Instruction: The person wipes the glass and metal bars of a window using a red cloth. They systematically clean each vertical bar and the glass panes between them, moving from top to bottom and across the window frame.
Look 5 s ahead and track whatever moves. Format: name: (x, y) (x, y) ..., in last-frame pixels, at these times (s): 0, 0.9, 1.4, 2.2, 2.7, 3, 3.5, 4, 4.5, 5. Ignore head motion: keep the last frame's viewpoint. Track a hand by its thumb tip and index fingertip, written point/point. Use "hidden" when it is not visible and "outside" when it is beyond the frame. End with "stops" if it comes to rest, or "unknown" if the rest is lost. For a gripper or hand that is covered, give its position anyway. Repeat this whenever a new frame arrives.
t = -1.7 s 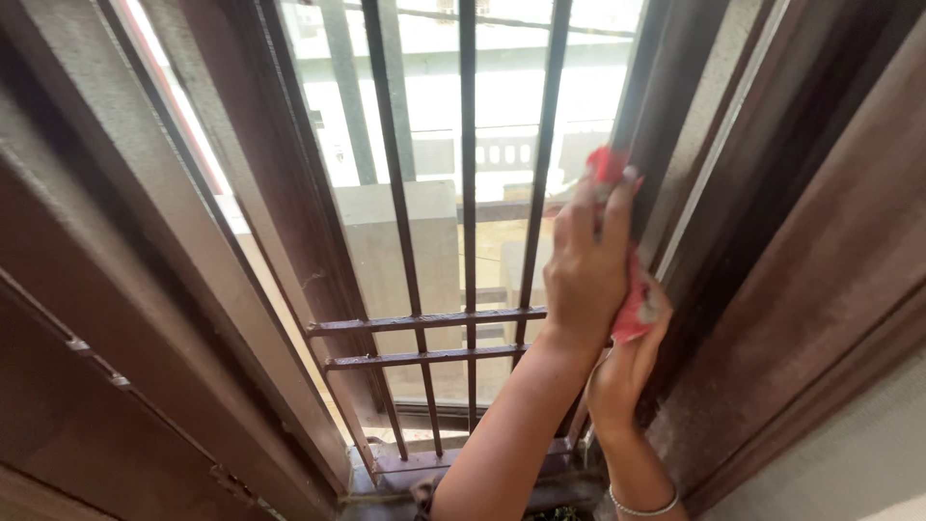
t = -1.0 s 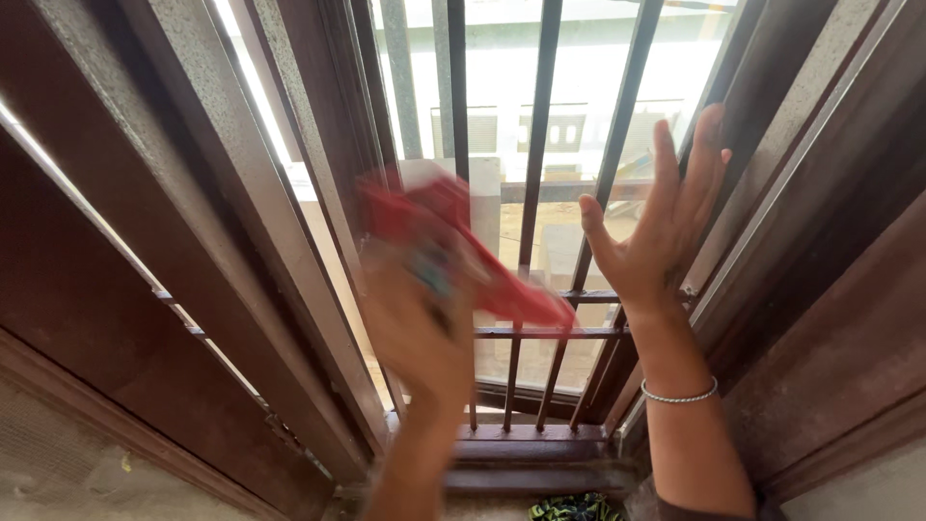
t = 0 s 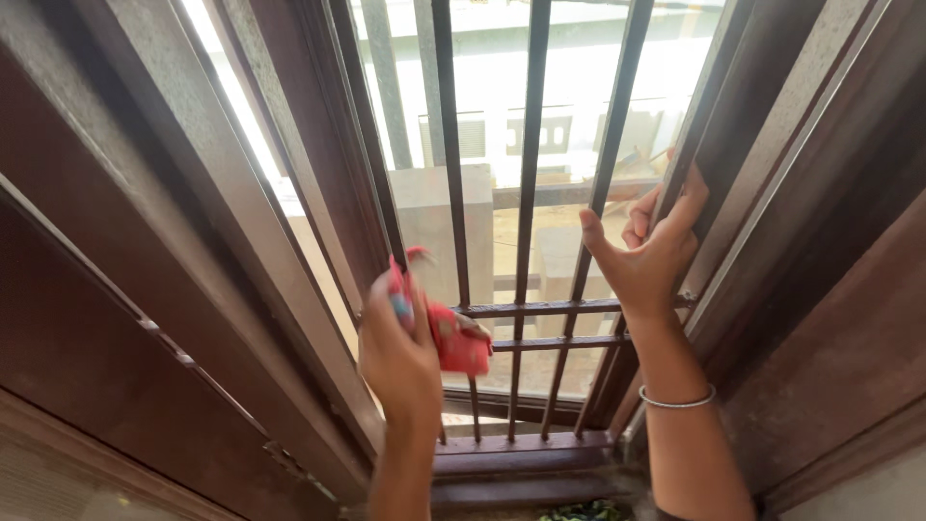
red patterned cloth: (441, 326) (506, 255) (488, 284) (556, 297) (646, 114) (643, 213) (605, 302) (840, 298) (676, 161) (662, 228)
left hand: (419, 295)/(390, 284) (481, 197)/(461, 190) (487, 258)/(448, 225) (538, 274)/(523, 256) (667, 116)/(639, 96) (635, 180)/(605, 173) (612, 302)/(588, 267) (628, 430)/(636, 337) (523, 447)/(539, 450) (565, 468)/(559, 470)
right hand: (580, 211)/(671, 158) (700, 196)/(652, 223) (695, 195)/(660, 227) (698, 194)/(660, 226) (700, 203)/(643, 188) (694, 203)/(654, 187) (607, 372)/(619, 346) (725, 294)/(850, 269) (667, 179)/(714, 137) (653, 244)/(673, 232)

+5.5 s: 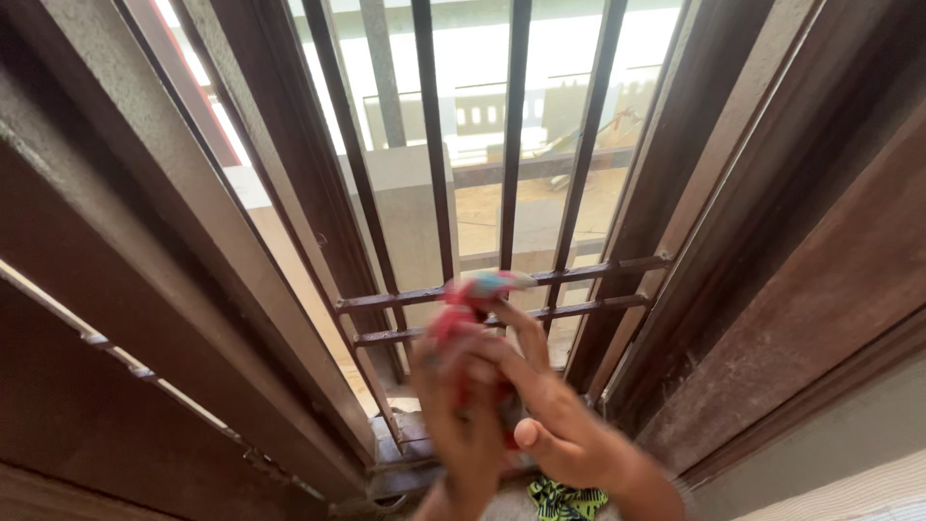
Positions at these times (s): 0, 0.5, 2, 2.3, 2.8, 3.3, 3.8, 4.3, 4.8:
red patterned cloth: (470, 318) (348, 88) (487, 79) (453, 184) (468, 282) (572, 65) (543, 245) (680, 26) (608, 166)
left hand: (484, 360)/(479, 333) (384, 97)/(325, 82) (458, 70)/(430, 16) (453, 198)/(429, 162) (472, 308)/(451, 264) (556, 94)/(548, 45) (543, 271)/(526, 247) (647, 38)/outside (605, 206)/(602, 172)
right hand: (508, 421)/(489, 328) (585, 182)/(630, 107) (600, 185)/(640, 120) (610, 181)/(638, 122) (609, 178)/(639, 121) (614, 186)/(630, 132) (622, 181)/(625, 133) (640, 209)/(671, 156) (636, 203)/(633, 166)

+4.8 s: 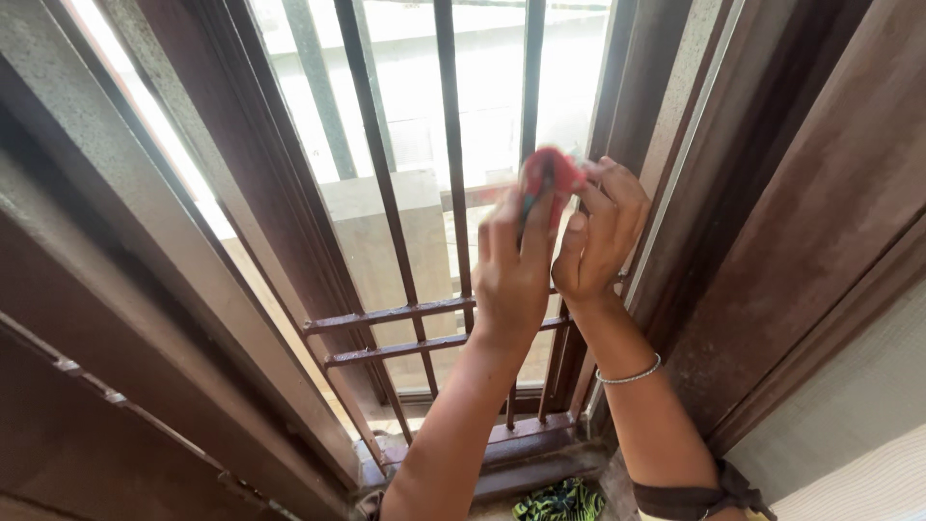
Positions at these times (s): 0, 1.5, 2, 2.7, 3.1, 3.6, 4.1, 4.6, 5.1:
red patterned cloth: (550, 181) (595, 61) (579, 181) (555, 22) (540, 202) (489, 259) (460, 117) (465, 273) (370, 68)
left hand: (552, 217)/(544, 186) (481, 234)/(445, 206) (477, 237)/(443, 207) (477, 248)/(445, 217) (479, 262)/(455, 230) (521, 290)/(500, 257) (489, 151)/(475, 120) (493, 301)/(472, 273) (426, 98)/(320, 39)
right hand: (576, 213)/(574, 179) (570, 58)/(626, 14) (557, 204)/(599, 162) (515, 72)/(499, 46) (503, 247)/(498, 223) (601, 299)/(503, 257) (509, 208)/(527, 163) (505, 226)/(516, 215) (508, 227)/(514, 242)

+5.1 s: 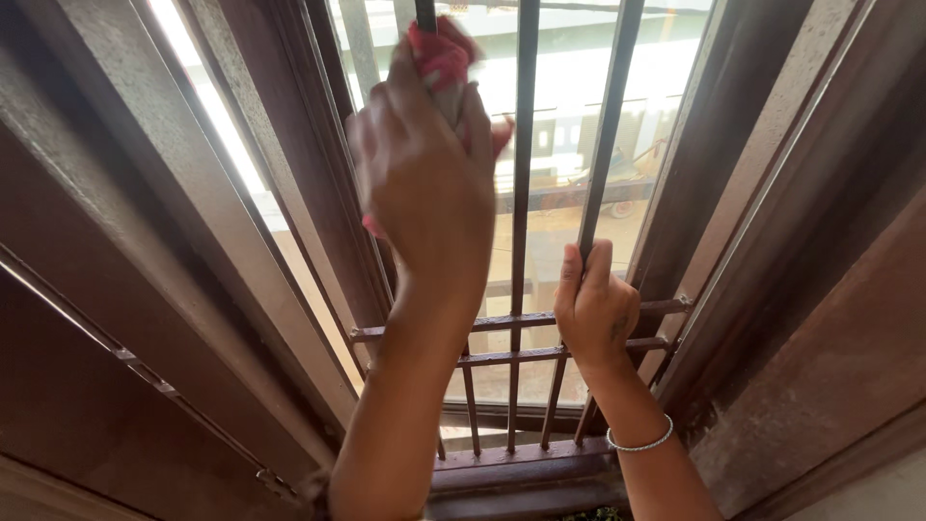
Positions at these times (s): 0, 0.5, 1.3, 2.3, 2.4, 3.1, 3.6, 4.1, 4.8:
red patterned cloth: (446, 80) (459, 165) (324, 172) (412, 376) (416, 388) (416, 369) (414, 368) (433, 406) (474, 376)
left hand: (500, 112)/(397, 50) (461, 175)/(420, 157) (364, 230)/(291, 184) (441, 390)/(425, 368) (439, 404)/(419, 376) (438, 371)/(406, 364) (425, 355)/(410, 356) (438, 377)/(409, 392) (485, 346)/(465, 342)

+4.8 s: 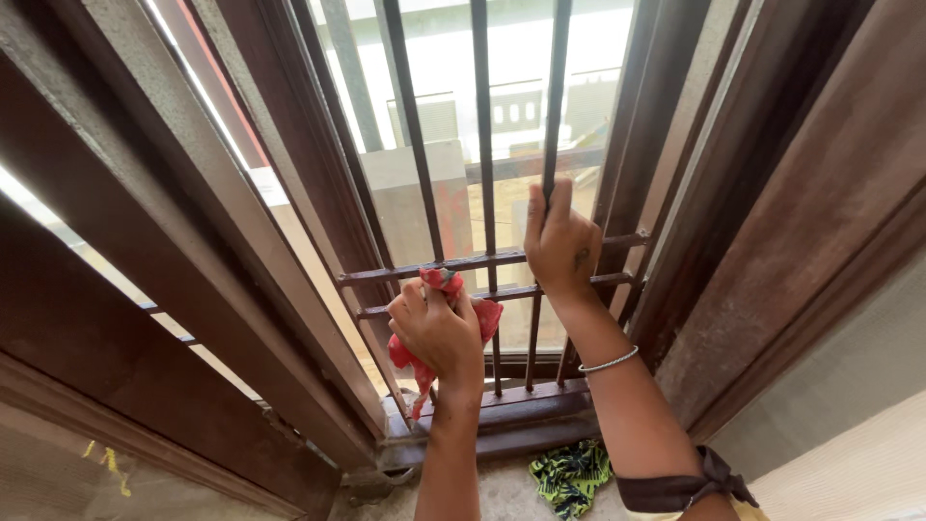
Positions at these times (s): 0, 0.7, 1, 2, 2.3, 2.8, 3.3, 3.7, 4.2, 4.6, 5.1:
red patterned cloth: (449, 311) (460, 291) (465, 298) (547, 287) (555, 294) (544, 305) (350, 108) (372, 177) (383, 239) (430, 124) (418, 207)
left hand: (458, 284)/(440, 280) (499, 297)/(482, 285) (497, 299)/(503, 277) (550, 304)/(554, 278) (594, 304)/(593, 288) (546, 324)/(525, 304) (351, 85)/(314, 66) (378, 175)/(359, 160) (394, 267)/(358, 234) (444, 132)/(426, 88) (450, 226)/(448, 183)
right hand: (536, 189)/(545, 199) (544, 199)/(551, 181) (602, 225)/(617, 204) (626, 232)/(606, 226) (626, 229)/(603, 227) (599, 222)/(610, 231) (588, 221)/(598, 229) (588, 222)/(597, 229) (588, 226)/(597, 235) (591, 222)/(600, 232) (590, 224)/(611, 190)

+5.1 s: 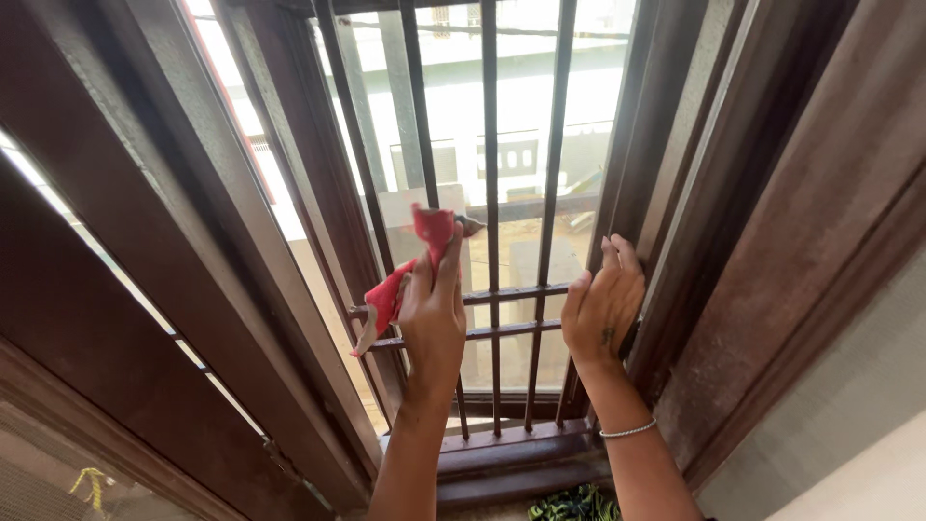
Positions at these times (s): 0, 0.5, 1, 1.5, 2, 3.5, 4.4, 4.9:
red patterned cloth: (427, 253) (431, 294) (598, 241) (549, 273) (509, 336) (519, 297) (575, 280) (499, 319)
left hand: (456, 272)/(456, 233) (446, 311)/(450, 272) (529, 227)/(510, 186) (515, 275)/(518, 250) (457, 348)/(458, 308) (563, 277)/(538, 252) (610, 280)/(601, 256) (527, 308)/(533, 290)
right hand: (586, 272)/(605, 242) (590, 274)/(612, 248) (579, 284)/(594, 256) (582, 274)/(610, 245) (594, 281)/(611, 252) (586, 281)/(604, 256) (634, 303)/(628, 271) (623, 290)/(613, 274)

